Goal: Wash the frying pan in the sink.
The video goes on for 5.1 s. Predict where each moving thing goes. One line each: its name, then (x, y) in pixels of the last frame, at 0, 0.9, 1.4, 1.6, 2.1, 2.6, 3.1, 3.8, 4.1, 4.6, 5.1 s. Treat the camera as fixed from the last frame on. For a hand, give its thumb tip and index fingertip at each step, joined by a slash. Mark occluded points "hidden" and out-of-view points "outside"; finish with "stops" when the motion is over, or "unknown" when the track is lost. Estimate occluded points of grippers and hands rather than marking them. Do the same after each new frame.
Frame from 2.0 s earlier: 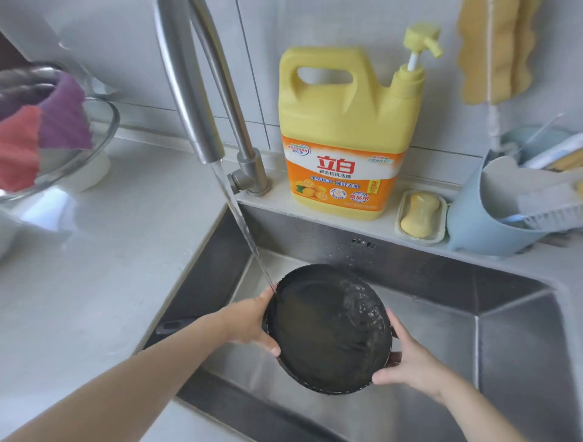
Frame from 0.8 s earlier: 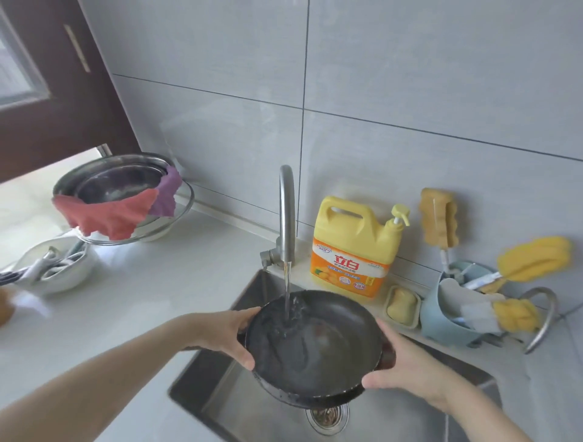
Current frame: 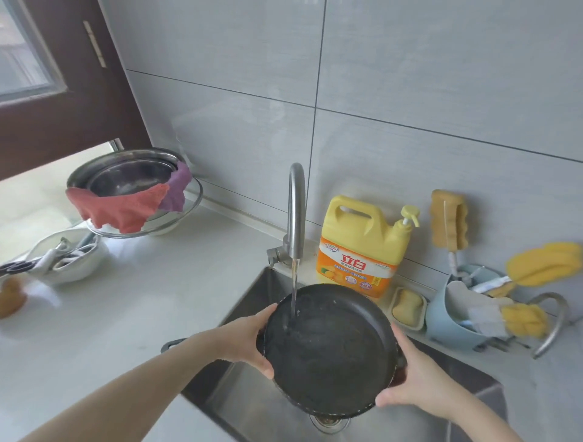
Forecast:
black frying pan: (331, 350) (356, 320) (371, 313) (380, 314) (347, 346) (287, 365) (334, 333) (322, 334) (360, 337) (399, 313) (403, 307)
left hand: (274, 379)/(281, 302) (301, 344)/(298, 268) (306, 337)/(294, 271) (310, 336)/(298, 278) (287, 367)/(297, 288) (234, 353)/(263, 297) (274, 371)/(278, 292) (263, 349)/(280, 273) (299, 361)/(300, 281) (321, 325)/(304, 270) (326, 329)/(305, 262)
right hand: (375, 414)/(385, 316) (379, 391)/(429, 316) (398, 357)/(450, 311) (409, 353)/(464, 315) (388, 419)/(408, 321) (310, 430)/(319, 358) (384, 389)/(394, 286) (350, 409)/(386, 321) (395, 414)/(427, 317) (424, 373)/(472, 336) (433, 386)/(481, 312)

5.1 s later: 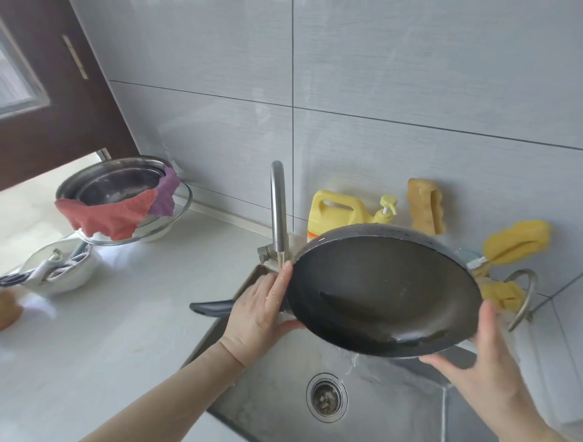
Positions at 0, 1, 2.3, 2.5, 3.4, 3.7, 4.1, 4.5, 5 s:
black frying pan: (383, 291) (288, 329) (337, 307) (354, 295) (290, 320) (270, 310) (290, 309) (327, 307) (269, 313)
left hand: (312, 316)/(287, 254) (231, 334)/(260, 259) (284, 339)/(270, 267) (294, 317)/(271, 261) (250, 355)/(222, 304) (233, 340)/(203, 300) (253, 336)/(223, 296) (282, 339)/(257, 284) (233, 344)/(202, 305)
right hand: (416, 364)/(456, 290) (311, 414)/(344, 326) (372, 373)/(406, 292) (393, 368)/(429, 295) (332, 382)/(349, 296) (316, 360)/(328, 282) (334, 359)/(349, 283) (363, 328)/(389, 280) (318, 365)/(328, 284)

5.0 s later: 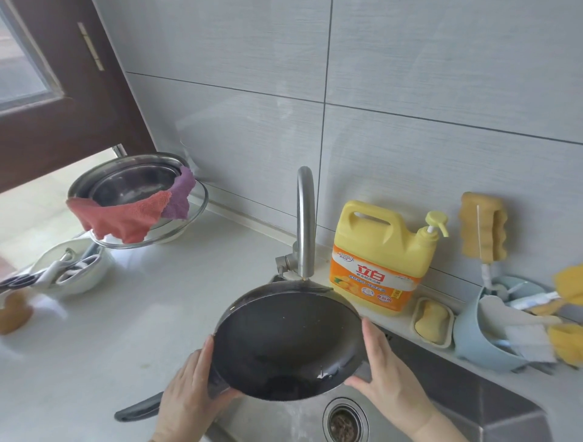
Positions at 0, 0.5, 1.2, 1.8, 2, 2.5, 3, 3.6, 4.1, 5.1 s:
black frying pan: (289, 342) (277, 340) (393, 346) (385, 350) (350, 355) (274, 345) (354, 344) (289, 346) (337, 348) (355, 349)
left hand: (247, 380)/(213, 328) (238, 376)/(203, 328) (325, 375)/(299, 311) (312, 387)/(289, 310) (294, 387)/(264, 314) (234, 384)/(200, 332) (300, 370)/(271, 305) (247, 392)/(217, 320) (285, 374)/(256, 311) (293, 387)/(264, 303)
right hand: (342, 405)/(358, 312) (333, 397)/(348, 308) (427, 409)/(488, 326) (421, 403)/(481, 330) outside/(428, 333) (328, 408)/(344, 314) (396, 429)/(426, 322) (343, 417)/(360, 320) (381, 420)/(413, 323) (402, 439)/(428, 330)

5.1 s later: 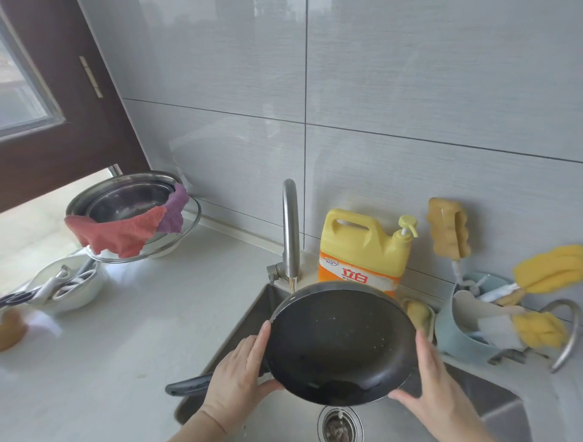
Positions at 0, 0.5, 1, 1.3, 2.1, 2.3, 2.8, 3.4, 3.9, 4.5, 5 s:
black frying pan: (341, 344) (266, 345) (343, 342) (347, 341) (316, 343) (358, 337) (414, 283) (402, 281) (355, 357) (278, 362) (328, 333)
left hand: (284, 384)/(255, 304) (231, 381)/(203, 328) (291, 369)/(264, 309) (291, 370)/(261, 301) (273, 381)/(247, 318) (301, 361)/(272, 297) (314, 307)/(291, 268) (319, 322)/(291, 260) (297, 397)/(292, 303) (217, 358)/(253, 291) (265, 372)/(275, 282)
right hand: (388, 428)/(407, 324) (319, 388)/(334, 311) (387, 423)/(407, 317) (396, 432)/(410, 319) (363, 399)/(385, 316) (402, 416)/(430, 314) (466, 347)/(517, 292) (451, 326)/(512, 266) (419, 415)/(416, 306) outside/(331, 349) (392, 394)/(387, 285)

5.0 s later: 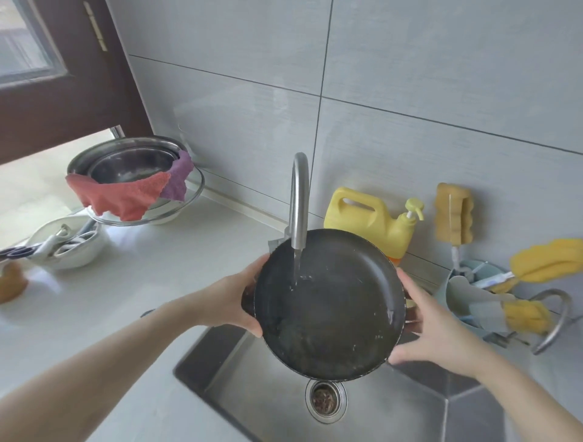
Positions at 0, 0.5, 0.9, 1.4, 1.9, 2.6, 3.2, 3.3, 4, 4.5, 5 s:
black frying pan: (329, 304) (298, 332) (321, 316) (309, 331) (357, 332) (423, 268) (450, 261) (427, 277) (368, 387) (347, 409) (345, 414)
left hand: (265, 335)/(280, 253) (237, 327)/(273, 270) (261, 335)/(280, 262) (249, 329)/(283, 268) (300, 352)/(308, 271) (321, 286)/(299, 231) (329, 277)/(312, 224) (334, 306)/(317, 232) (316, 398)/(334, 330) (300, 420)/(317, 355) (289, 387)/(284, 358)
right hand: (385, 363)/(389, 263) (336, 418)/(348, 328) (370, 376)/(373, 286) (347, 404)/(362, 319) (403, 398)/(419, 307) (488, 321)/(532, 290) (507, 315)/(566, 287) (482, 335)/(534, 284) outside/(433, 379) outside/(400, 398) outside/(398, 399)

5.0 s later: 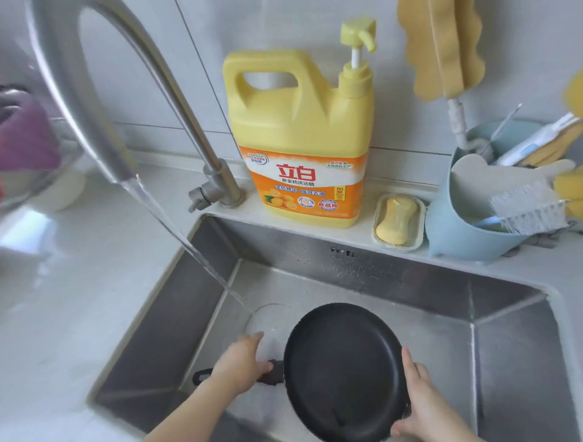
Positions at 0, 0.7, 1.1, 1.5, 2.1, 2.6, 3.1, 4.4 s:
black frying pan: (346, 374) (346, 374) (345, 374) (343, 372) (339, 373) (355, 394) hidden hidden
left hand: (270, 362)/(262, 328) (199, 201)/(200, 217) (272, 323)/(252, 286) (286, 408)/(287, 332) (264, 412)/(274, 307) (242, 434)/(207, 276) unknown
right hand: (388, 425)/(410, 341) (384, 428)/(410, 343) (382, 427)/(408, 341) (381, 432)/(406, 344) outside/(429, 330) outside unknown

